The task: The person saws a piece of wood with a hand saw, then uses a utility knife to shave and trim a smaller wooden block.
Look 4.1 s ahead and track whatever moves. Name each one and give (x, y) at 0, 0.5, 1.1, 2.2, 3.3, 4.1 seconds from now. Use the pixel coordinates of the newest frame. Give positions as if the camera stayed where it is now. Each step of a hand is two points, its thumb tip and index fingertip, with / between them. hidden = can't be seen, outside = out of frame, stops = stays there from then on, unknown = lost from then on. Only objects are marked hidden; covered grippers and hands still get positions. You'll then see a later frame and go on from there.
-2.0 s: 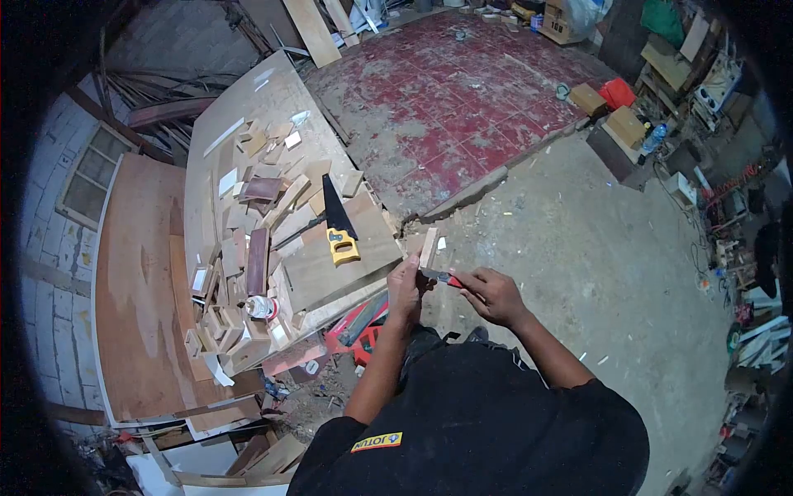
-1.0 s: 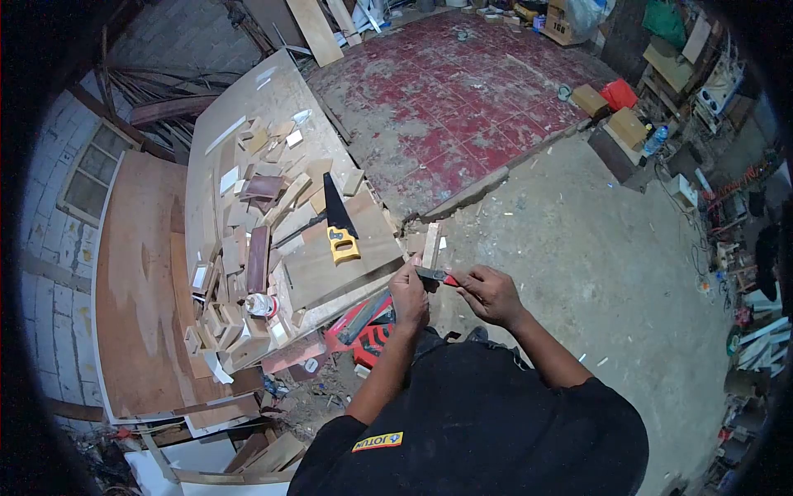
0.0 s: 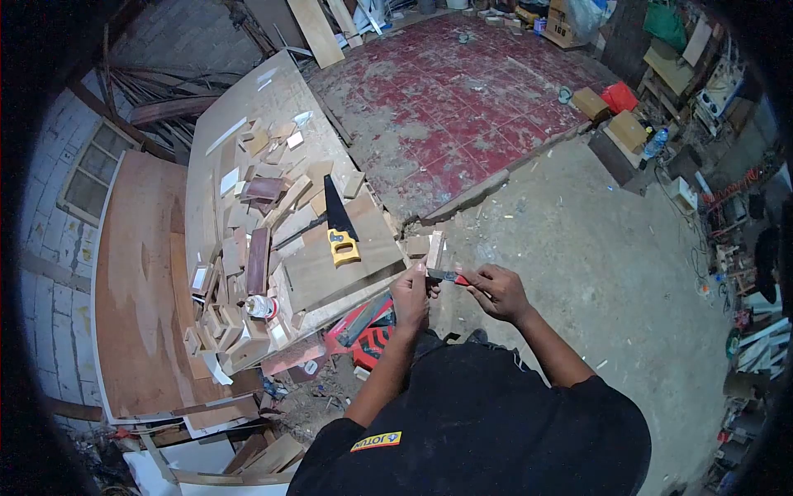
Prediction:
small wooden block: (435, 253) (424, 257) (410, 259) (367, 239) (353, 236) (352, 230)
red utility knife: (458, 279) (461, 254) (449, 249) (388, 241) (364, 234) (374, 213)
left hand: (419, 265)/(428, 255) (414, 268)/(428, 264) (401, 276)/(415, 273) (358, 245)/(372, 246) (343, 236)/(356, 223) (350, 249)/(349, 227)
right hand: (471, 290)/(459, 269) (465, 275)/(467, 255) (453, 276)/(453, 261) (388, 258)/(395, 250) (364, 250)/(370, 226) (359, 224)/(370, 219)

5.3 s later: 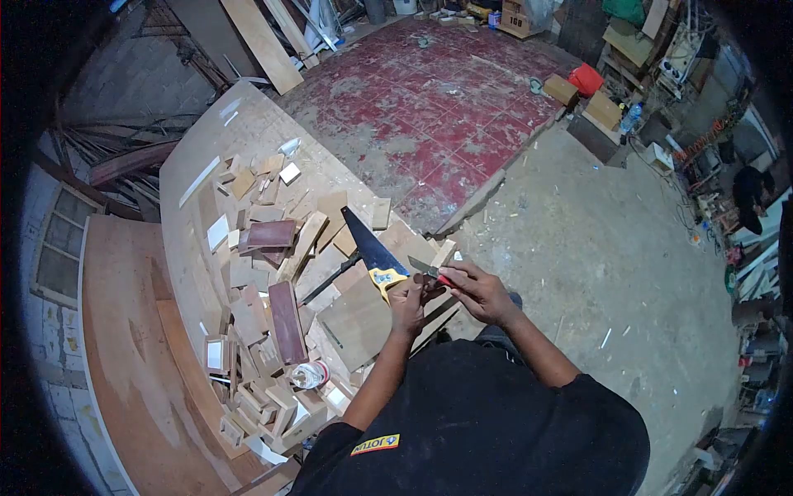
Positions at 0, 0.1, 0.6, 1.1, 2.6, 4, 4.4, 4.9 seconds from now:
small wooden block: (440, 259) (440, 257) (436, 260) (438, 263) (424, 273) (421, 281) stops
red utility knife: (440, 278) (440, 280) (449, 289) (450, 291) (467, 273) (461, 269) (459, 270) (450, 279)
left hand: (418, 277)/(430, 276) (417, 277)/(427, 269) (419, 280)/(426, 267) (419, 278)/(429, 268) (411, 287)/(418, 279) (405, 291)/(415, 284) stops
right hand: (453, 291)/(443, 270) (453, 293)/(443, 273) (468, 304)/(455, 285) (471, 303)/(453, 284) (483, 287)/(473, 267) (479, 285)/(465, 265) (477, 287)/(463, 266) (469, 294)/(453, 274)

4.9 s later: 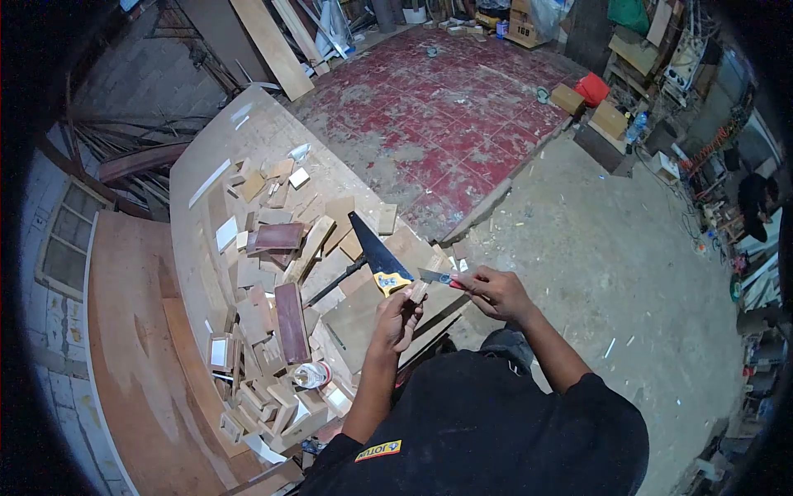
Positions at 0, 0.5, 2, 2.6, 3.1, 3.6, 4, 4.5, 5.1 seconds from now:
small wooden block: (423, 284) (416, 278) (436, 270) (418, 261) (419, 259) (422, 263) (418, 264) (422, 264) (425, 263)
red utility knife: (451, 281) (476, 261) (465, 241) (439, 258) (429, 282) (437, 282) (453, 275) (438, 280) (433, 275)
left hand: (406, 290)/(417, 285) (402, 292)/(409, 283) (434, 291)/(427, 275) (418, 278)/(423, 279) (414, 285)/(418, 291) stops
right hand: (470, 296)/(454, 276) (486, 276)/(478, 252) (447, 249)/(451, 245) (446, 269)/(442, 250) (445, 294)/(430, 273) (453, 293)/(438, 274) (466, 287)/(453, 267) (453, 291)/(438, 271) (450, 290)/(434, 270)

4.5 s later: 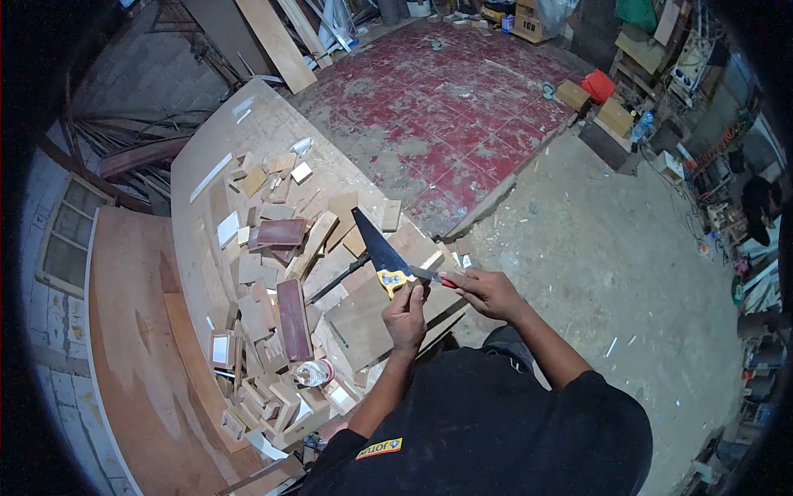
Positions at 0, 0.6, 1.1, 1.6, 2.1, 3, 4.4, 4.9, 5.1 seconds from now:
small wooden block: (428, 265) (430, 264) (414, 265) (420, 272) (408, 268) (401, 278) (448, 248) (468, 259) (469, 256)
red utility knife: (444, 281) (439, 276) (443, 277) (446, 278) (447, 274) (474, 274) (477, 253) (527, 221) (531, 219)
left hand: (418, 286)/(422, 287) (419, 286)/(422, 282) (402, 285)/(406, 277) (405, 289)/(410, 283) (396, 283)/(399, 278) (390, 288)/(396, 283) (436, 259)/(434, 254) (455, 267)/(462, 267) (458, 267)/(465, 265)
right hand: (459, 293)/(444, 273) (456, 292)/(439, 271) (458, 287)/(444, 266) (462, 291)/(447, 271) (459, 289)/(447, 267) (482, 287)/(475, 265) (481, 267)/(472, 245) (530, 235)/(533, 221) (531, 223)/(530, 213)

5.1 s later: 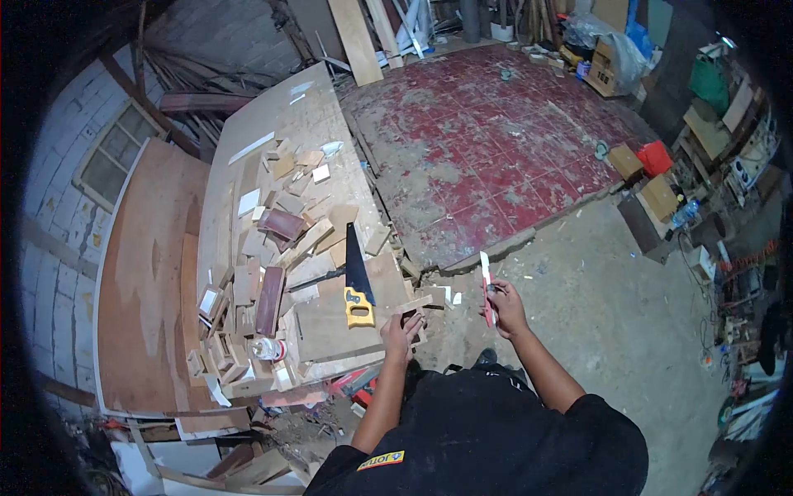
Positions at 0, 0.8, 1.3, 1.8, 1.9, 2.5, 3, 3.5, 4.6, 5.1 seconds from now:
small wooden block: (413, 305) (450, 269) (445, 282) (442, 286) (440, 287) (453, 271) (457, 278) (452, 274) (405, 293) (360, 282)
red utility knife: (488, 290) (489, 266) (480, 279) (473, 282) (470, 283) (451, 299) (451, 303) (446, 300) (464, 283) (373, 294)
left hand: (397, 311)/(407, 311) (430, 278)/(440, 276) (429, 290)/(438, 287) (427, 291)/(437, 292) (429, 290)/(439, 290) (435, 283)/(448, 285) (438, 286)/(451, 289) (432, 285)/(444, 286) (390, 279)/(403, 283) (357, 283)/(365, 275)
right hand: (485, 295)/(491, 284) (487, 280)/(492, 284) (489, 298)/(487, 275) (480, 303)/(482, 283) (480, 305)/(481, 286) (465, 314)/(463, 300) (461, 311)/(457, 295) (453, 310)/(455, 296) (459, 297)/(467, 279) (382, 305)/(381, 287)

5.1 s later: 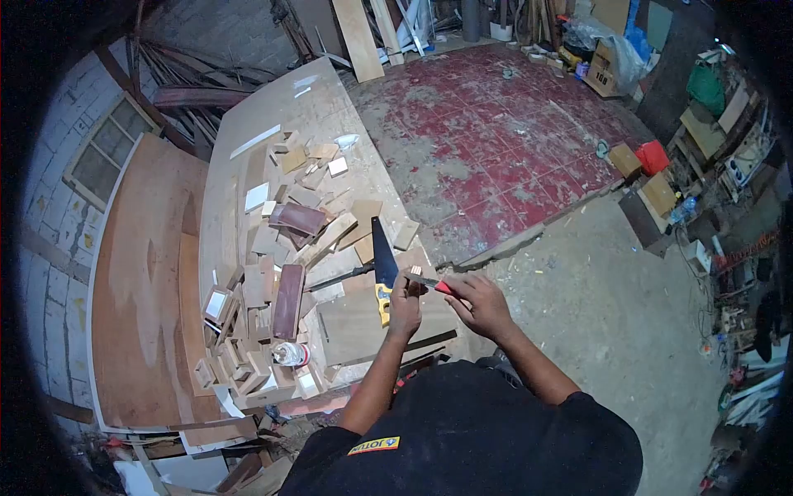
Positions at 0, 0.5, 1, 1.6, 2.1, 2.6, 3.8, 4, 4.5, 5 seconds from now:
small wooden block: (415, 275) (385, 283) (382, 279) (373, 282) (369, 279) (383, 275) (391, 296) (392, 295) (387, 300) (379, 303)
red utility knife: (440, 286) (406, 297) (397, 296) (409, 295) (418, 294) (423, 297) (426, 301) (425, 305) (421, 313) (421, 315)
left hand: (415, 277)/(419, 268) (384, 287)/(386, 277) (387, 287)/(377, 274) (374, 286)/(368, 277) (365, 275)/(372, 267) (373, 282)/(369, 273) (391, 303)/(392, 289) (387, 301)/(393, 290) (387, 306)/(388, 294) (386, 308)/(381, 295)
right hand: (450, 298)/(448, 279) (418, 311)/(413, 290) (405, 311)/(403, 289) (414, 311)/(415, 292) (420, 311)/(424, 290) (421, 309)/(427, 289) (430, 317)/(430, 295) (432, 319)/(433, 298) (428, 328)/(430, 307) (427, 331)/(430, 310)

